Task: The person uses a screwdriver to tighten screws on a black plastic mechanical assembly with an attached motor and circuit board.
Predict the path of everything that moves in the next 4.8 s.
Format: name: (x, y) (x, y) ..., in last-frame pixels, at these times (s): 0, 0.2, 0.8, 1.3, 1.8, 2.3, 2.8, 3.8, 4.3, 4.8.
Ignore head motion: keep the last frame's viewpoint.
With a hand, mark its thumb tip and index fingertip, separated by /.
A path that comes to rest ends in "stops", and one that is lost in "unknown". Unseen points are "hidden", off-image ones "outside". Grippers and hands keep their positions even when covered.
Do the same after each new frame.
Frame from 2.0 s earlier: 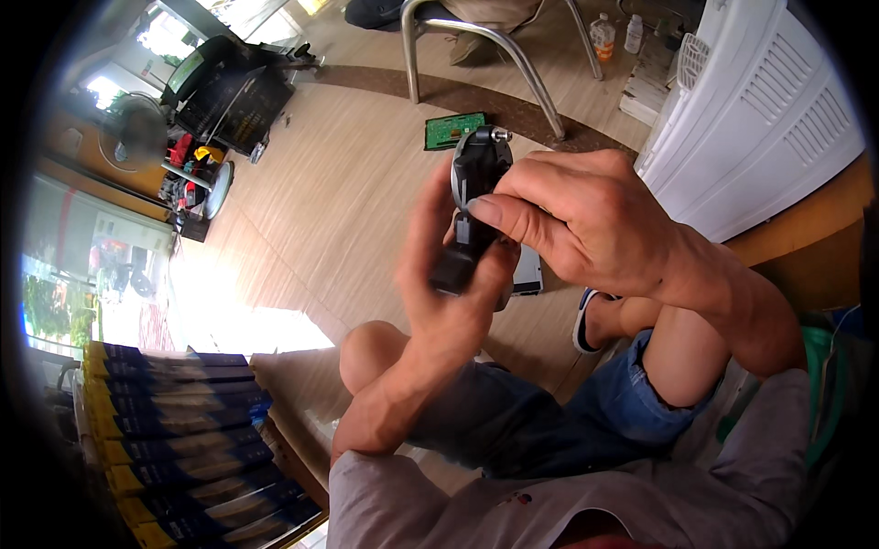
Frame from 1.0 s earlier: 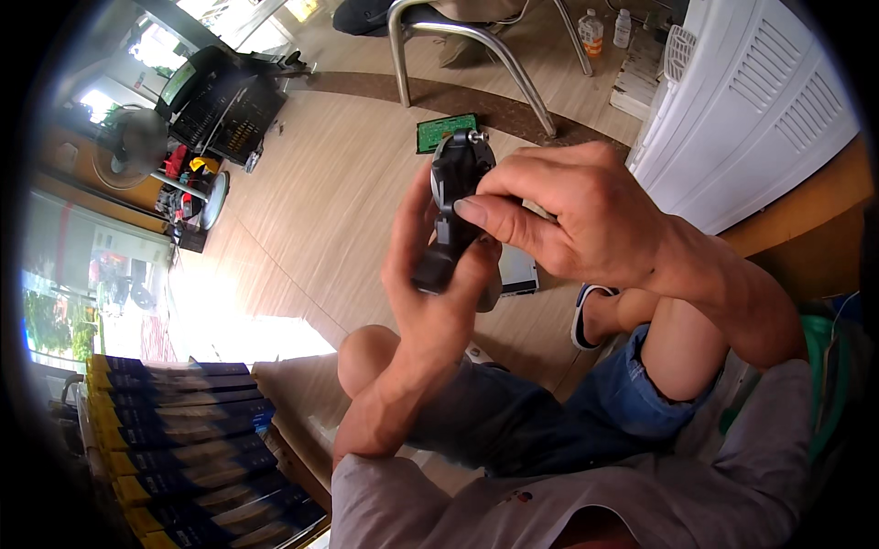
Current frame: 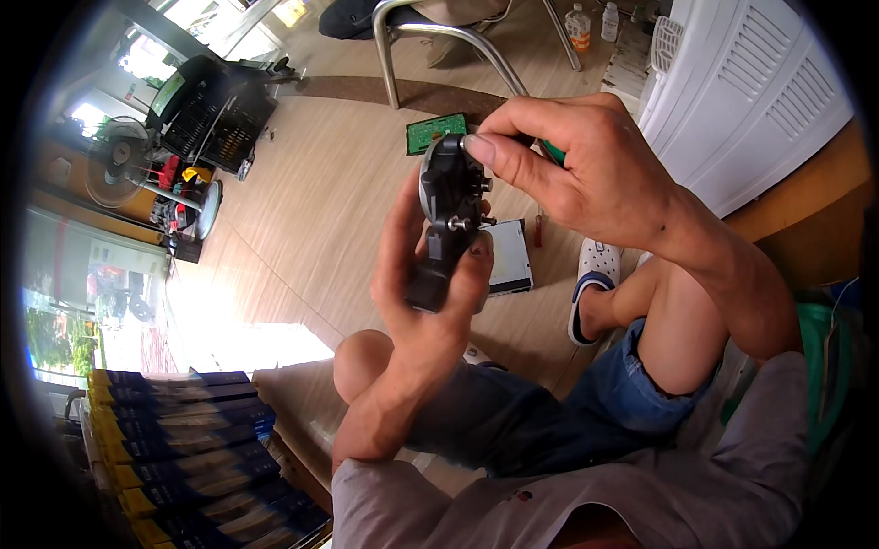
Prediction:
black gear motor assembly: (449, 222) (447, 222) (436, 228) (433, 222) (435, 224) (435, 229) (438, 228) (401, 248) (386, 250) (399, 203)
green-handled screwdriver: (554, 151) (551, 150) (541, 148) (534, 101) (522, 140) (509, 152) (508, 171) hidden hidden (447, 124)
left hand: (471, 246)/(419, 170) (469, 245)/(416, 171) (419, 209)/(431, 179) (406, 200)/(423, 177) (412, 208)/(424, 173) (411, 210)/(422, 169) (415, 209)/(421, 173) (375, 175)/(386, 167) (350, 186)/(371, 182) (377, 189)/(374, 159)
right hand: (480, 150)/(496, 144) (479, 150)/(499, 149) (545, 158)/(503, 110) (510, 113)/(481, 45) (489, 161)/(465, 132) (478, 169)/(460, 141) (481, 193)/(465, 157) (374, 144)/(393, 121) (385, 159)/(396, 124) (418, 123)/(353, 64)

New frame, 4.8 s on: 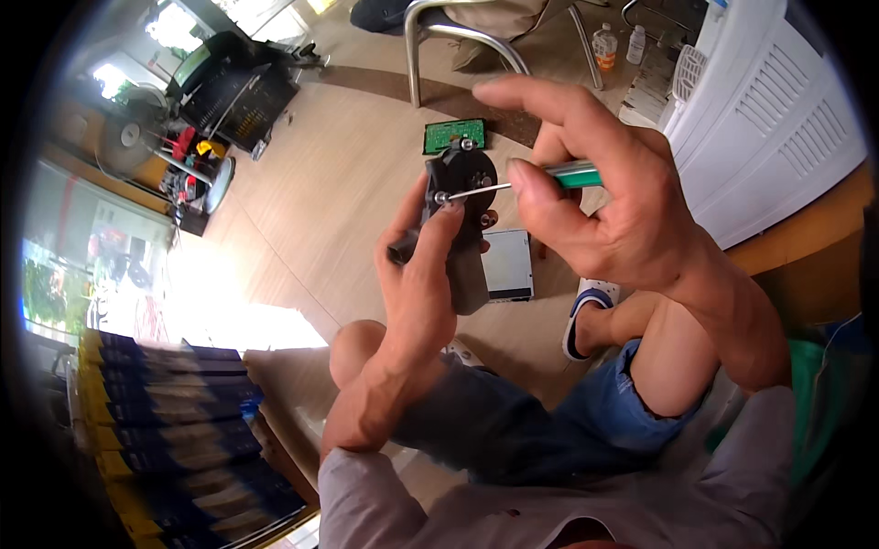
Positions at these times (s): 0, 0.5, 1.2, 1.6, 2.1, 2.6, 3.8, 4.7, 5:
black gear motor assembly: (463, 220) (481, 220) (476, 223) (469, 221) (473, 222) (471, 221) (472, 224) (408, 270) (391, 292)
green-handled screwdriver: (555, 176) (573, 177) (564, 176) (554, 166) (543, 176) (544, 173) (549, 179) hidden hidden
left hand: (447, 203)/(443, 169) (471, 206)/(459, 169) (469, 204)/(461, 170) (456, 198)/(453, 167) (460, 204)/(458, 170) (458, 204)/(453, 169) (462, 205)/(454, 170) (360, 207)/(386, 194) (337, 194)/(363, 180)
right hand: (523, 162)/(483, 88) (550, 158)/(512, 93) (540, 174)/(531, 137) (534, 179)/(546, 159) (529, 183)/(526, 149) (526, 179)/(519, 137) (527, 184)/(521, 148) (456, 188)/(498, 161) (443, 187)/(466, 152)

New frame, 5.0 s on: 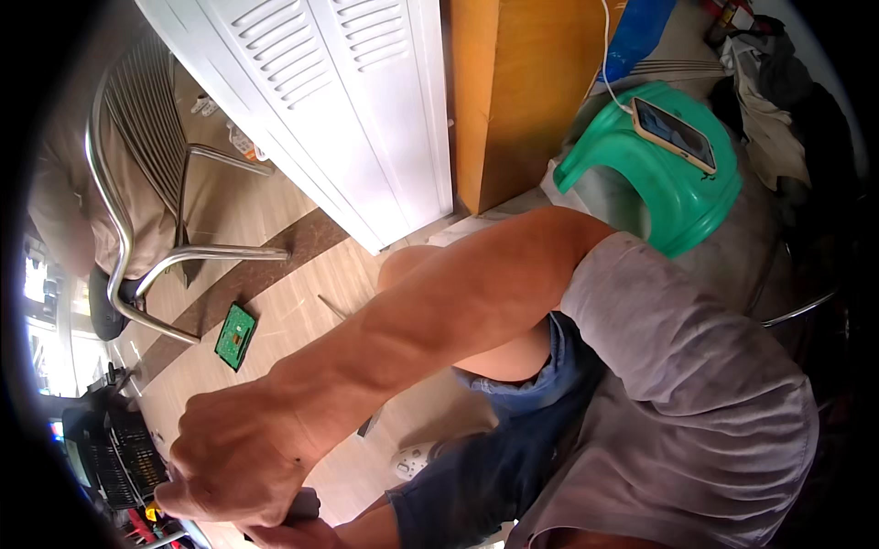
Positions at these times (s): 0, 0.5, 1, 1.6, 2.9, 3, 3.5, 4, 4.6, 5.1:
black gear motor assembly: (302, 505) (256, 451) (244, 464) (240, 465) (260, 453) (261, 451) (256, 447) (263, 457) stops
green-handled screwdriver: hidden (235, 426) (240, 450) (233, 444) (219, 451) (225, 433) (186, 400) (245, 419) (254, 423) (255, 431)
left hand: (214, 497)/(214, 466) (237, 456)/(217, 432) (237, 468)/(212, 449) (233, 468)/(208, 449) (240, 457)/(222, 429) (242, 456)/(223, 429) (266, 453)/(228, 414) (272, 458)/(226, 425) (275, 452)/(220, 436) (279, 458)/(221, 437)
right hand: (221, 491)/(205, 457) (245, 443)/(230, 420) (252, 455)/(219, 454) (225, 454)/(212, 441) (218, 458)/(184, 452) (219, 442)/(186, 433) (143, 409)/(175, 378) (236, 453)/(244, 428) (248, 455)/(242, 439) (249, 452)/(232, 451)

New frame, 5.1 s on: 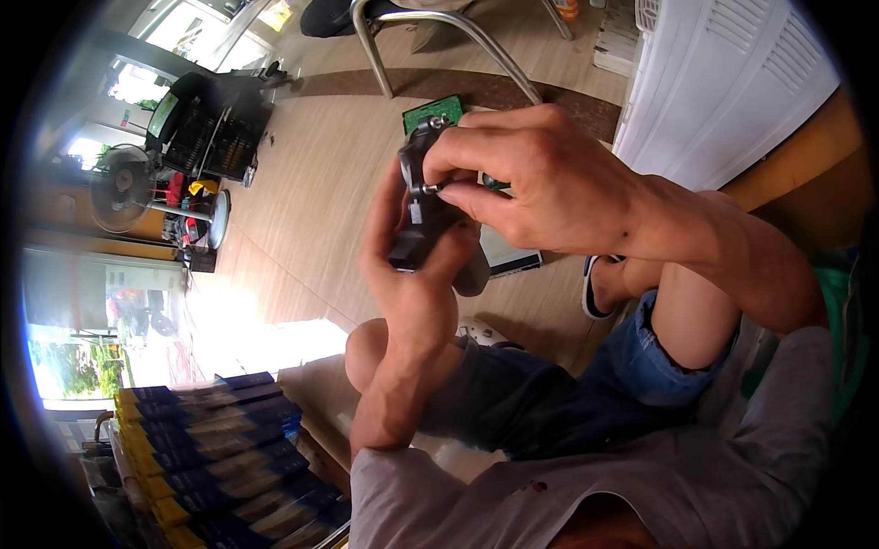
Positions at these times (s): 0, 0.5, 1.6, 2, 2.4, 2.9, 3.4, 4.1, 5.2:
black gear motor assembly: (429, 209) (427, 216) (430, 212) (428, 206) (435, 208) (431, 209) (433, 208) (427, 208) (378, 226)
green-handled screwdriver: (494, 178) (499, 177) (502, 189) (515, 157) (522, 128) (524, 130) (523, 132) (531, 131) hidden
left hand: (462, 224)/(408, 158) (458, 223)/(407, 155) (459, 228)/(411, 156) (448, 229)/(414, 161) (462, 234)/(408, 157) (455, 240)/(403, 158) (457, 244)/(404, 159) (445, 232)/(409, 157) (336, 189)/(359, 165)
right hand: (457, 190)/(444, 171) (446, 199)/(459, 177) (453, 190)/(443, 171) (460, 162)/(460, 145) (451, 138)/(465, 126) (454, 143)/(455, 121) (450, 139)/(452, 116) (466, 138)/(456, 114) (413, 182)/(410, 158)

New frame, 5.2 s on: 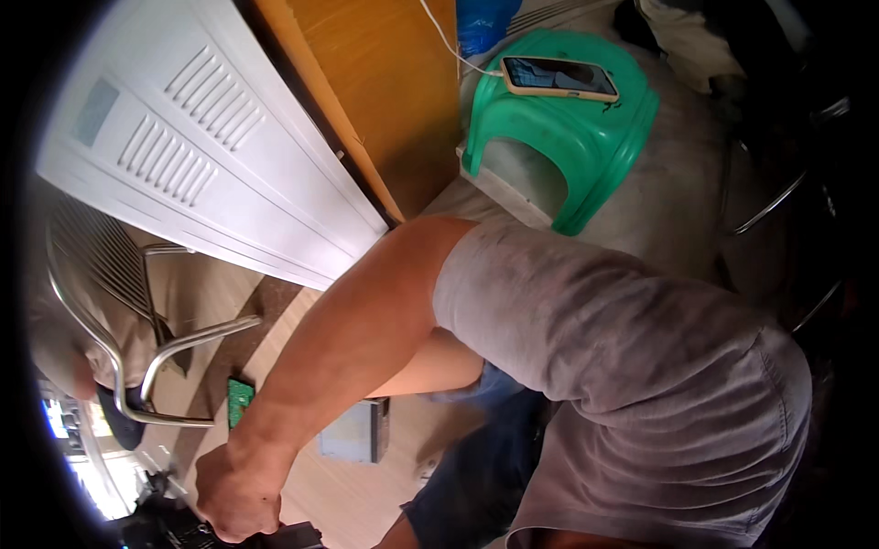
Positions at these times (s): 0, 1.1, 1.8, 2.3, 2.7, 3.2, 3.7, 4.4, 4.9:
black gear motor assembly: (291, 538) outside (240, 542) (274, 543) (272, 538) (288, 546) (301, 529) (285, 546) outside
green-handled screwdriver: hidden (257, 498) (273, 505) (272, 490) (244, 463) (243, 454) (242, 447) (240, 448) hidden
left hand: outside/(246, 525) outside/(232, 540) outside/(212, 541) outside/(213, 524) outside/(226, 541) outside/(230, 533) outside outside outside/(250, 548)
right hand: (258, 517)/(245, 506) (280, 546)/(280, 504) (298, 538)/(276, 504) (302, 516)/(282, 495) (278, 501)/(251, 487) (260, 528)/(251, 527) (272, 538)/(261, 529) (266, 533)/(261, 517) (275, 528)/(269, 515)

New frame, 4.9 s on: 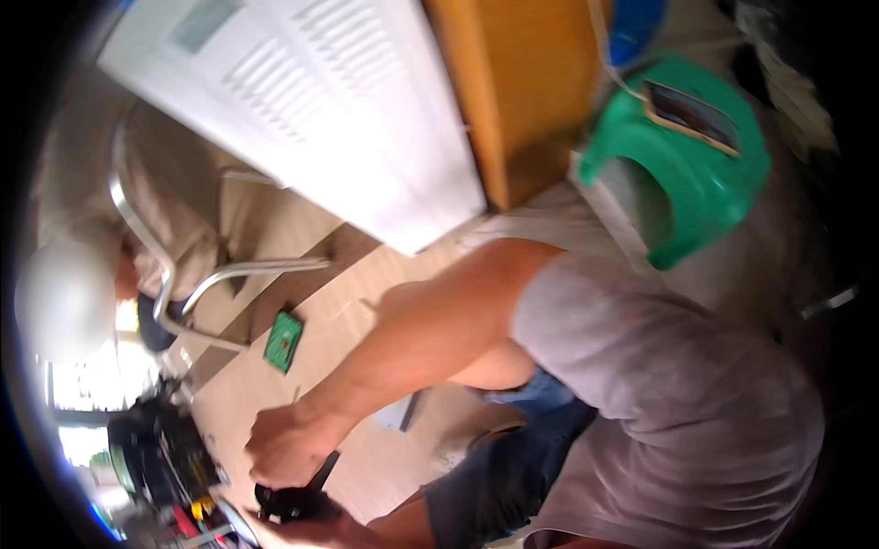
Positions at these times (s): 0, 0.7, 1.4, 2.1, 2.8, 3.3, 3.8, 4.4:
black gear motor assembly: (297, 498) (307, 475) (303, 468) (307, 465) (305, 469) (302, 470) (303, 473) (303, 457)
left hand: (246, 509)/(255, 483) (259, 494)/(264, 453) (255, 483)/(263, 451) (257, 479)/(266, 451) (254, 487)/(261, 451) (252, 489)/(259, 452) (251, 489)/(258, 455) (252, 473)/(258, 442)
right hand: (289, 474)/(287, 460) (291, 466)/(298, 448) (289, 459)/(287, 445) (292, 458)/(284, 448) (289, 460)/(281, 448) (286, 462)/(280, 451) (284, 459)/(278, 449) (283, 457)/(273, 444)

